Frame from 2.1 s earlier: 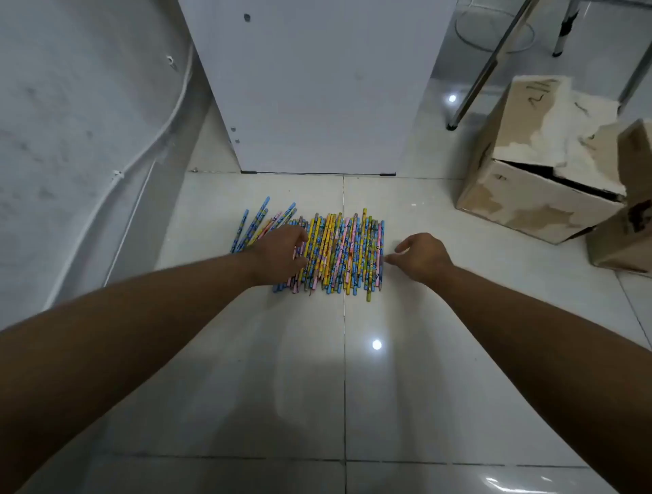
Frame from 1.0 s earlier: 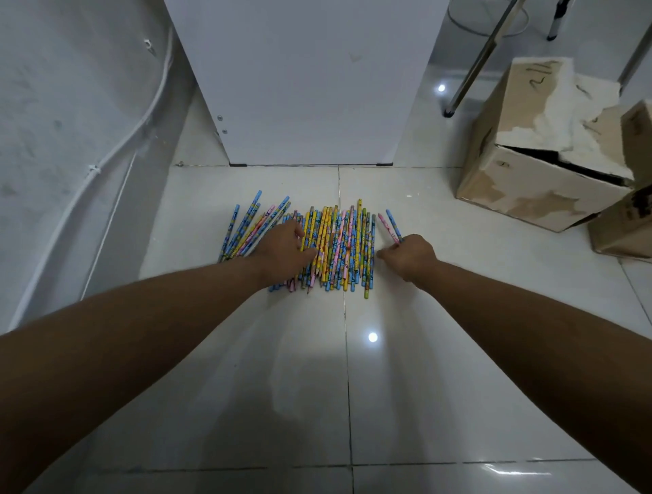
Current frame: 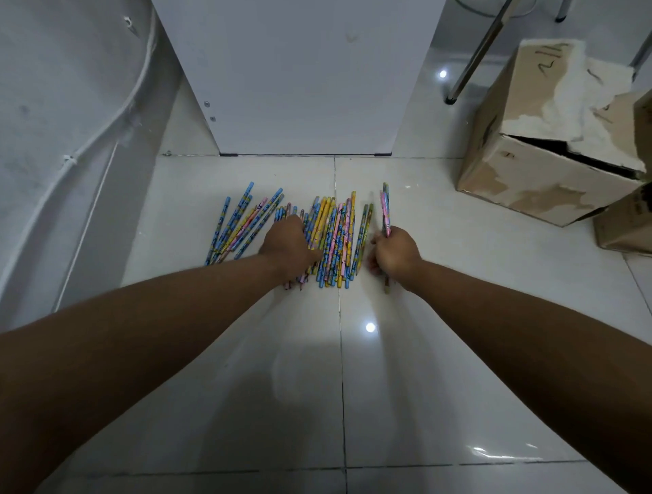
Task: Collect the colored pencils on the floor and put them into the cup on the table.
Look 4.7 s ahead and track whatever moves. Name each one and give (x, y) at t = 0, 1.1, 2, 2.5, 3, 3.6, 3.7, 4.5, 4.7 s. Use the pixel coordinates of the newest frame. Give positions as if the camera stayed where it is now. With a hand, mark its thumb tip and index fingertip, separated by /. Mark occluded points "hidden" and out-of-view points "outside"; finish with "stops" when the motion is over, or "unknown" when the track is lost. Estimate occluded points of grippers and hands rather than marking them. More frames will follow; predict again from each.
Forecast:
bunch of colored pencils: (386, 232) (380, 224) (359, 242) (380, 200) (361, 159) outside outside hidden hidden
left hand: (321, 252)/(302, 237) (328, 220)/(325, 238) (361, 262)/(362, 278) (366, 217)/(360, 239) (306, 185)/(346, 199) (240, 10)/(312, 27) outside unknown
right hand: (381, 236)/(373, 246) (372, 215)/(368, 231) (340, 216)/(340, 238) (369, 169)/(370, 188) (338, 127)/(336, 161) outside outside unknown

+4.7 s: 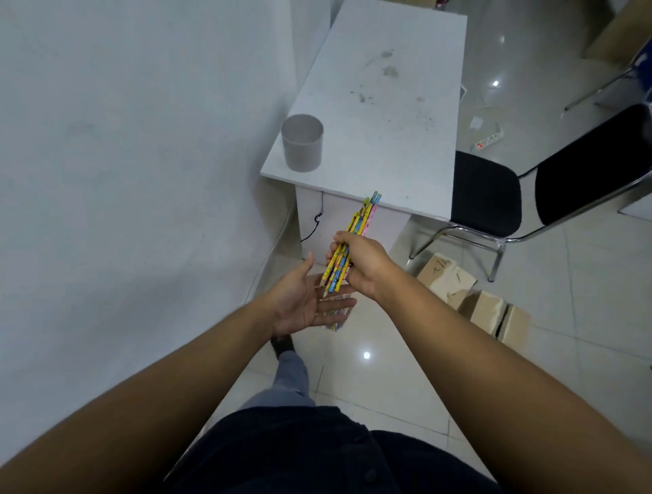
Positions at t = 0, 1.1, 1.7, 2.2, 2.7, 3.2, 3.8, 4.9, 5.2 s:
bunch of colored pencils: (350, 244) (336, 106) (324, 93) (321, 116) (310, 138) (316, 134) stops
left hand: (313, 254)/(347, 281) (285, 161)/(289, 135) (291, 155)/(293, 143) (296, 153)/(295, 135) (294, 150)/(285, 127) (296, 143)/(287, 123) (287, 176)/(285, 162) (293, 275)/(296, 265) (289, 279)/(291, 272)
right hand: (336, 242)/(333, 243) (325, 107)/(323, 99) (314, 96)/(311, 89) (307, 110)/(312, 106) (309, 109)/(309, 106) (312, 127)/(324, 97) (335, 168)/(335, 150) (367, 277)/(370, 273) (361, 286)/(368, 284)

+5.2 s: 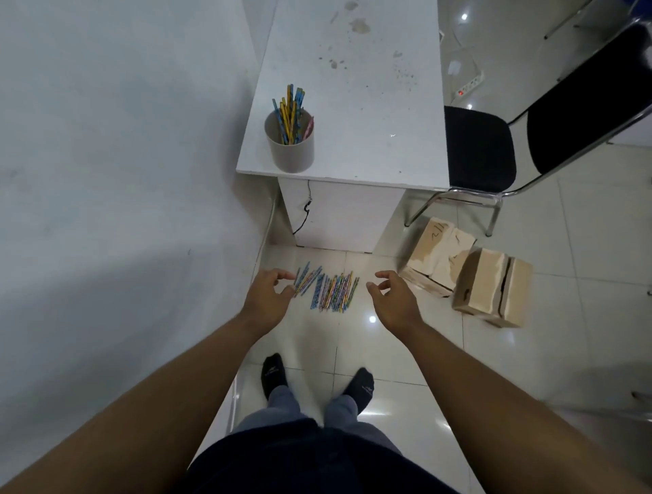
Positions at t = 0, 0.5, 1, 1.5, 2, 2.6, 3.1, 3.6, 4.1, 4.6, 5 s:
left hand: (291, 287)/(292, 278) (280, 291)/(281, 285) (290, 296)/(291, 293) (302, 306)/(304, 302) (309, 288)/(309, 285) (311, 268)/(300, 258) (307, 276)/(300, 274) (305, 271)/(302, 272) (311, 278)/(301, 275) (306, 270)/(300, 272) (312, 278)/(302, 276)
right hand: (370, 281)/(376, 276) (362, 287)/(368, 283) (353, 292)/(358, 289) (347, 298)/(351, 293) (346, 291)/(349, 287) (348, 281)/(354, 280) (348, 283)/(355, 278) (347, 283)/(350, 286) stops

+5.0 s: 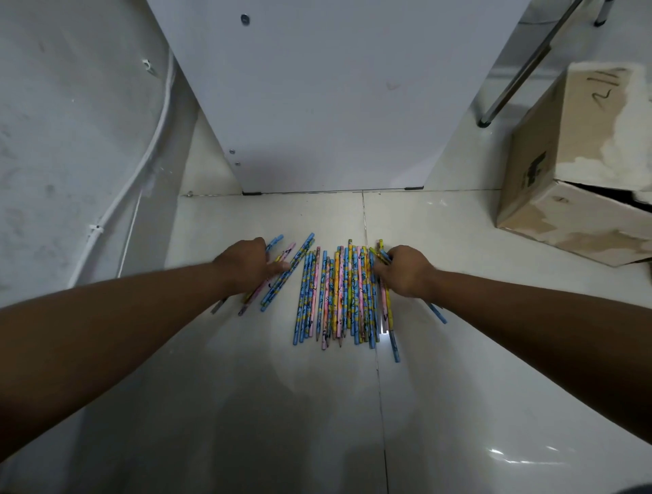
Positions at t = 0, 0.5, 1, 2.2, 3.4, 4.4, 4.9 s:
bunch of colored pencils: (257, 270) (265, 268) (249, 255) (262, 270) (339, 180) hidden hidden
left hand: (289, 262)/(261, 261) (279, 264)/(266, 264) (279, 231)/(272, 247) (274, 267)/(263, 266) (349, 158)/(369, 188) unknown
right hand: (373, 261)/(383, 274) (368, 249)/(371, 266) (363, 241)/(371, 259) (371, 224)/(371, 234) (334, 161)/(327, 170) unknown

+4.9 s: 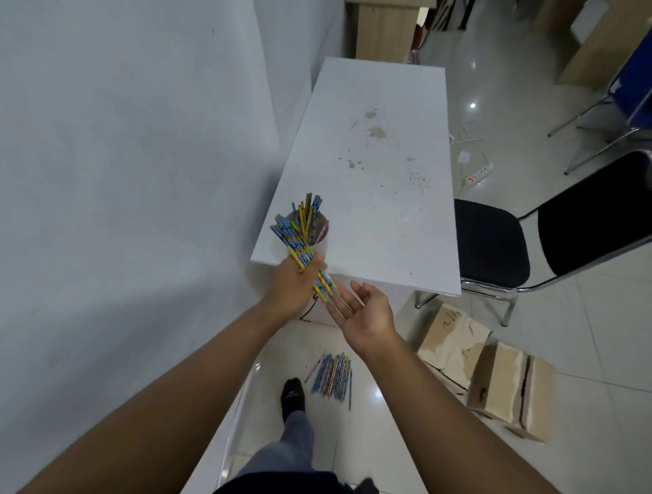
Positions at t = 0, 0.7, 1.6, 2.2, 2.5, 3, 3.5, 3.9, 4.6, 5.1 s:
bunch of colored pencils: (304, 259) (292, 218) (297, 223) stops
blue pencil: hidden hidden hidden hidden hidden hidden hidden (350, 397) (345, 387) (336, 389)
left hand: (319, 256)/(322, 268) (300, 216)/(291, 212) (312, 312)/(306, 300) (310, 369)/(306, 357) (306, 357)/(307, 349) (306, 369)/(308, 363) (315, 374)/(315, 370) (323, 364)/(318, 357) (318, 371)/(317, 367) (326, 367)/(318, 365)
right hand: (358, 289)/(347, 286) (350, 278)/(345, 278) (377, 325)/(370, 320) (380, 378)/(379, 374) (361, 375)/(366, 371) (346, 378)/(353, 373) (344, 380)/(348, 375) (348, 379)/(350, 377) (348, 373)/(348, 377) (339, 371)/(345, 372)

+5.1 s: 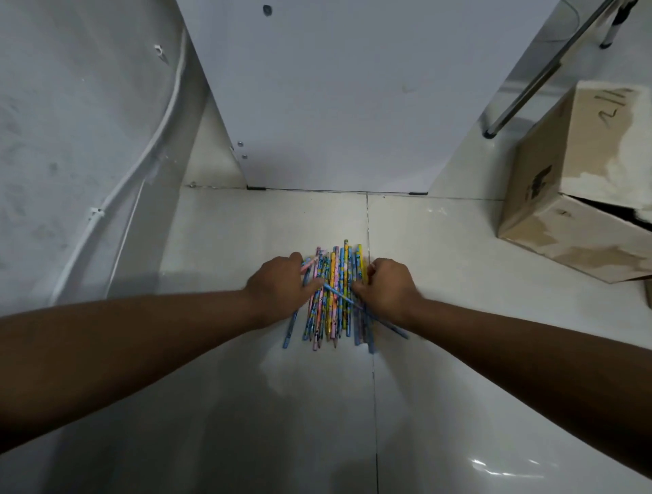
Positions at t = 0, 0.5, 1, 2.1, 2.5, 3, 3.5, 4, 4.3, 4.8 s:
bunch of colored pencils: (336, 295) (377, 287) (377, 266) (326, 226) (335, 123) hidden hidden hidden hidden hidden
blue pencil: (365, 312) (330, 434) stops
left hand: (319, 276)/(298, 274) (313, 264)/(301, 275) (318, 247)/(317, 258) (349, 196)/(352, 226) (391, 109)/(365, 148) unknown
right hand: (351, 282)/(366, 280) (369, 256)/(373, 270) (374, 239)/(368, 254) (358, 177)/(365, 158) (391, 23)/(330, 83) unknown

